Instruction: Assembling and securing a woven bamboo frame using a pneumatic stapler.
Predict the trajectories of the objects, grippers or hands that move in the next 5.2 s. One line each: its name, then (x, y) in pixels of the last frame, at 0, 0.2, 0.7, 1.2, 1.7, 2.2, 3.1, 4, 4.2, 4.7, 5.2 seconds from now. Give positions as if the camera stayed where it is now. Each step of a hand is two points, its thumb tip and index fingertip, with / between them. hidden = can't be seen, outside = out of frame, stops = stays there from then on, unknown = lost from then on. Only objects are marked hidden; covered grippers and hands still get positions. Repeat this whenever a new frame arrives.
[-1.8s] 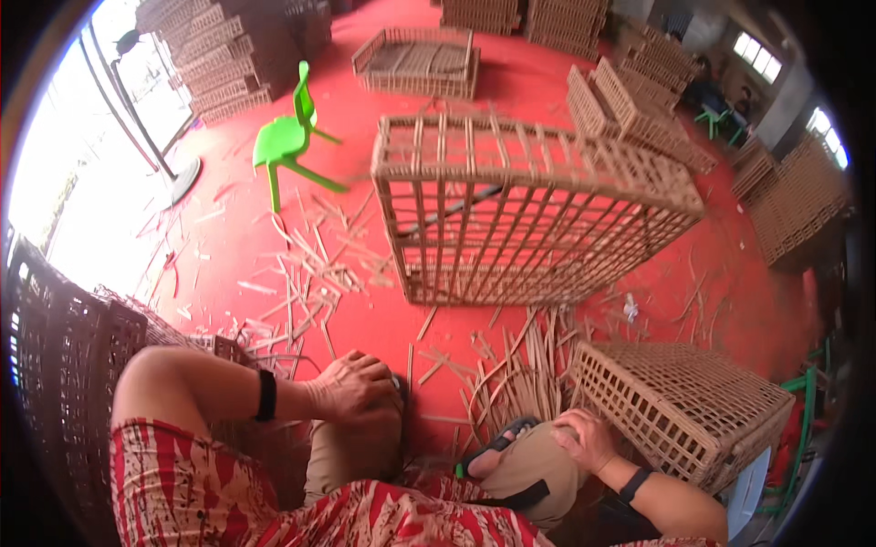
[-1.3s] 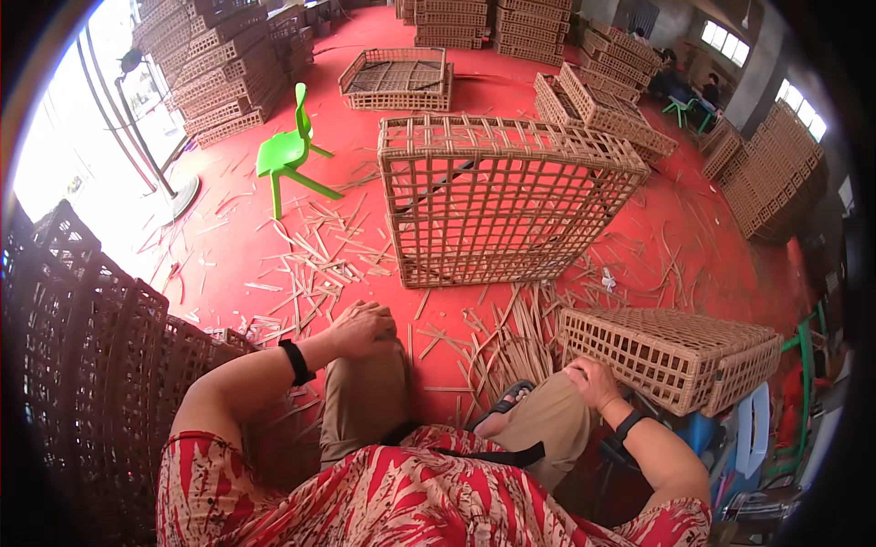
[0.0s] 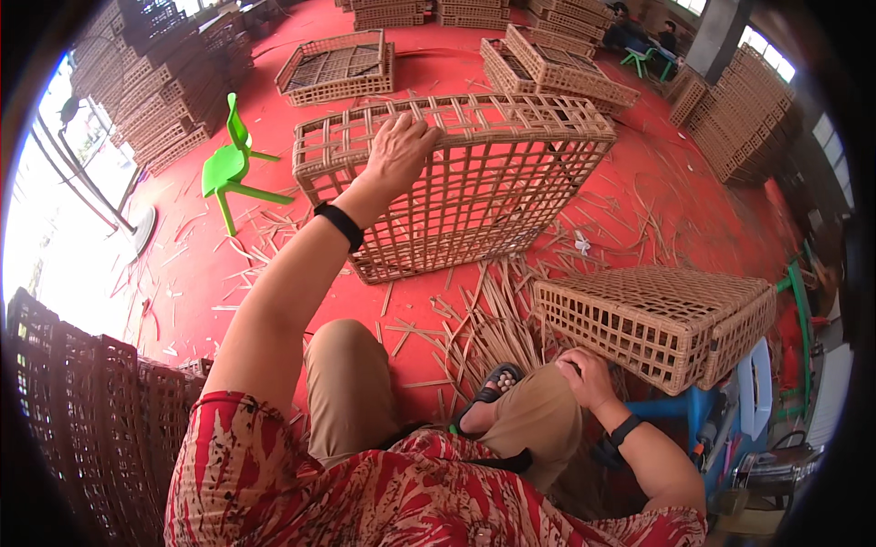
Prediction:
large woven bamboo basket frame: (458, 189) (457, 194) (376, 242) (327, 276) (327, 270) (344, 264) (323, 272) (309, 292) (312, 288) (307, 250) (338, 261)
left hand: (421, 151)/(437, 132) (424, 164)/(441, 149) (290, 237)/(300, 217) (249, 276)/(250, 253) (253, 273)/(253, 251) (273, 263)/(272, 246) (269, 311)/(270, 296) (261, 274)/(228, 270) (266, 292)/(281, 292) (254, 166)/(274, 175) (301, 279)/(300, 224)
right hand: (561, 364)/(563, 362) (557, 361)/(558, 359) (537, 341)/(542, 341) (498, 311)/(501, 302) (490, 191)/(476, 167) (520, 178)/(507, 156) (532, 221)/(524, 194) (362, 340)/(375, 306) (363, 325)/(375, 294) (333, 279)/(322, 268) (266, 382)/(268, 326)

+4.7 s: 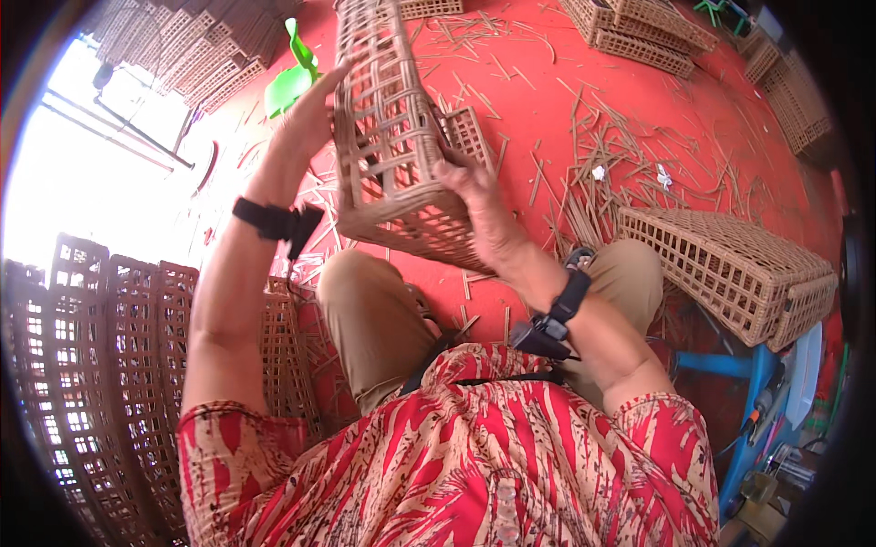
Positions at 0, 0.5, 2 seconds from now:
large woven bamboo basket frame: (404, 144) (438, 156) (428, 147)
left hand: (341, 60)/(362, 72) (400, 171)/(395, 117) (312, 147)/(315, 108)
right hand: (442, 167)/(423, 160) (353, 283)/(354, 225) (606, 343)/(605, 344)

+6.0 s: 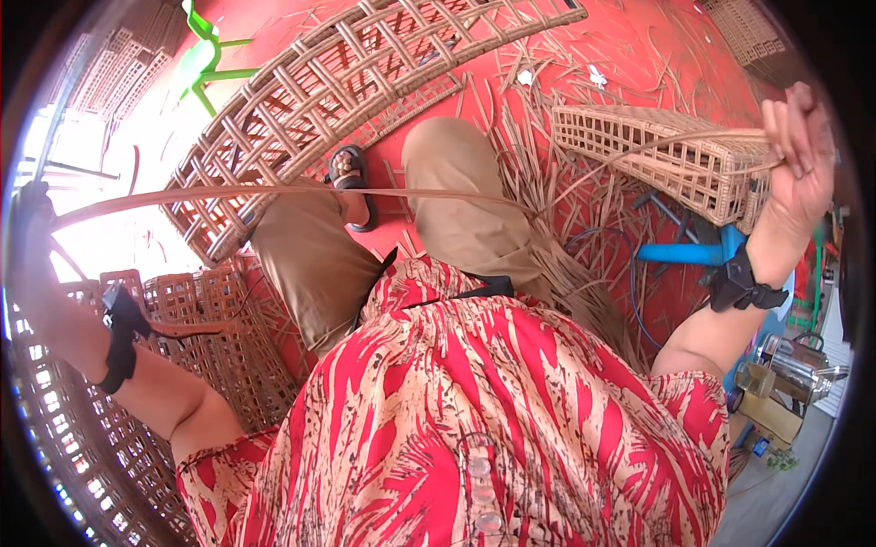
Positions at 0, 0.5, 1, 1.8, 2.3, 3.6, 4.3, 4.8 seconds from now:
long thin bamboo strip: (390, 193) (331, 185) (260, 180) (474, 24) (287, 142) (415, 105) (363, 180) (376, 186)

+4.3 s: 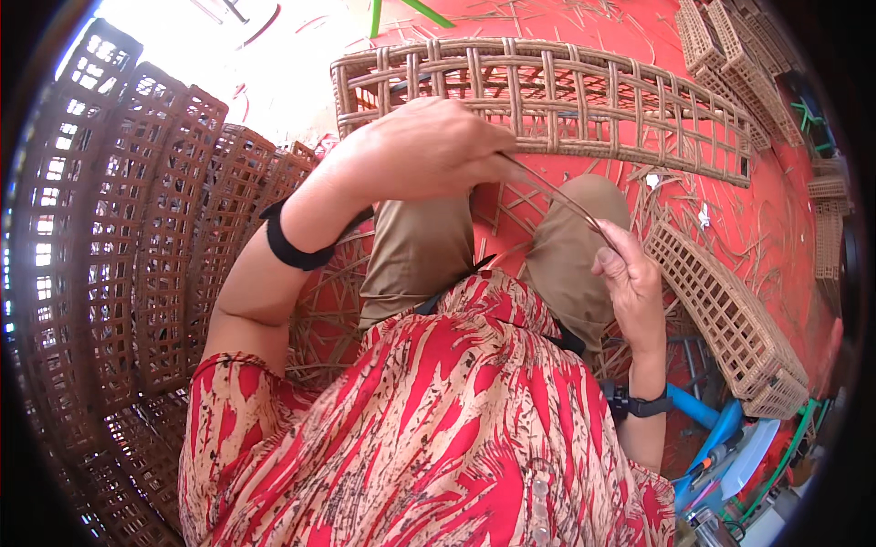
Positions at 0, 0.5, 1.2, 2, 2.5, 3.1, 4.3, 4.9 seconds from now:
large woven bamboo basket frame: (547, 107) (547, 107) (547, 107) (551, 140) (531, 198) (527, 215) (535, 228) (529, 230)
long thin bamboo strip: (554, 194) (560, 207) (640, 206) (608, 157) (627, 177) (644, 165) (653, 172) (646, 168)
left hand: (510, 178)/(496, 169) (510, 155)/(511, 146) (572, 177)/(568, 173) (645, 99)/(636, 96) (651, 155)/(639, 153) (661, 154)/(653, 145) (659, 152)/(675, 152) (651, 146)/(662, 143)
right hand: (597, 251)/(595, 219) (591, 255)/(567, 251) (621, 244)/(609, 233) (614, 165)/(610, 154) (610, 187)/(603, 173) (613, 207)/(607, 196) (625, 179)/(611, 165) (618, 182)/(602, 170)

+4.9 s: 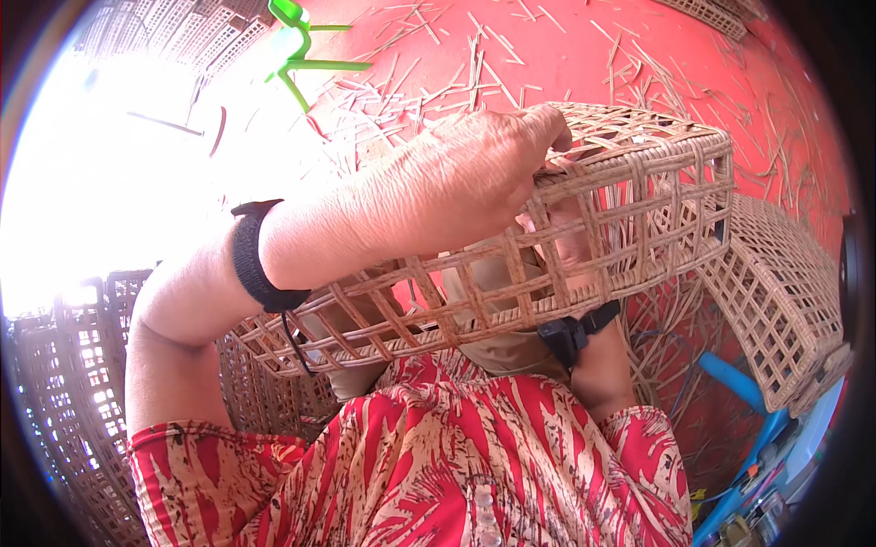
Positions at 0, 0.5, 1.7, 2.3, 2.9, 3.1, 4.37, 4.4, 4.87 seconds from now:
large woven bamboo basket frame: (493, 253) (494, 255) (514, 243) (514, 213) (487, 232) (476, 238) (468, 256) (470, 256) (499, 236)
long thin bamboo strip: (556, 165) (559, 164) (616, 235) (554, 188) (562, 182) (552, 180) (555, 184) (556, 179) hidden
left hand: (506, 167)/(535, 145) (507, 164)/(537, 143) (505, 244)/(551, 174) (511, 185)/(537, 135) (543, 179)/(555, 171) (546, 179)/(542, 180) (529, 180)/(533, 154) (530, 184)/(532, 154) (530, 204)/(511, 171)
right hand: (548, 184)/(530, 175) (557, 180)/(538, 168) (643, 216)/(625, 201) (542, 159)/(528, 140) (541, 186)/(542, 172) (538, 202)/(539, 184) (523, 194)/(527, 177) (526, 196)/(530, 179) (514, 183)/(518, 169)

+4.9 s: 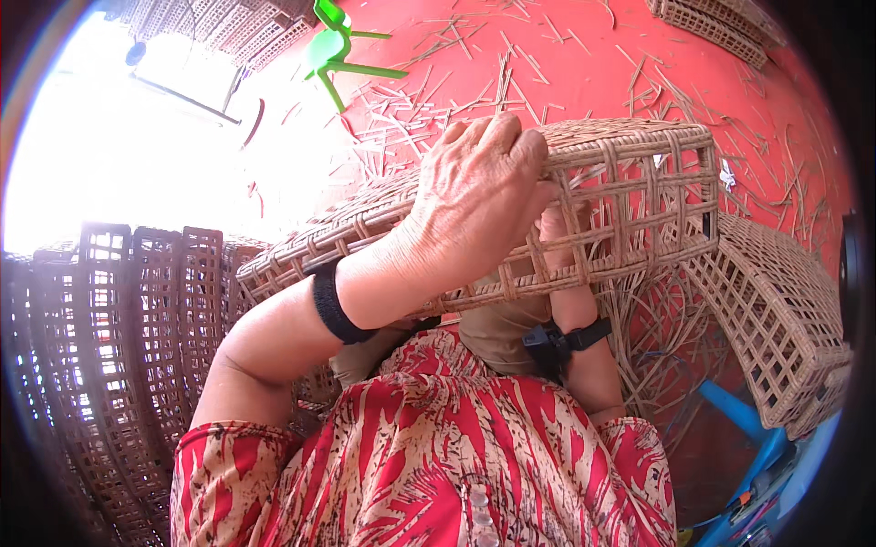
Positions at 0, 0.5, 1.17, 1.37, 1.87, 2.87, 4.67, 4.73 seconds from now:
large woven bamboo basket frame: (513, 232) (487, 201) (434, 218) (442, 217) (443, 232) (485, 251) (516, 223) (518, 223)
long thin bamboo strip: hidden hidden hidden hidden (682, 368) (690, 363) (803, 436) (805, 439)
left hand: (545, 188)/(530, 157) (529, 169)/(518, 136) (540, 165)/(544, 143) (538, 168)/(543, 143) (509, 226)/(515, 201) (503, 219)/(504, 197) (483, 216)/(484, 196) (485, 217)/(485, 197)
right hand: (530, 190)/(534, 178) (536, 182)/(535, 171) (550, 204)/(546, 196) (559, 223)/(556, 217) (669, 346)/(653, 339) (654, 364)/(637, 351) (786, 432)/(791, 444) (786, 435)/(791, 447)

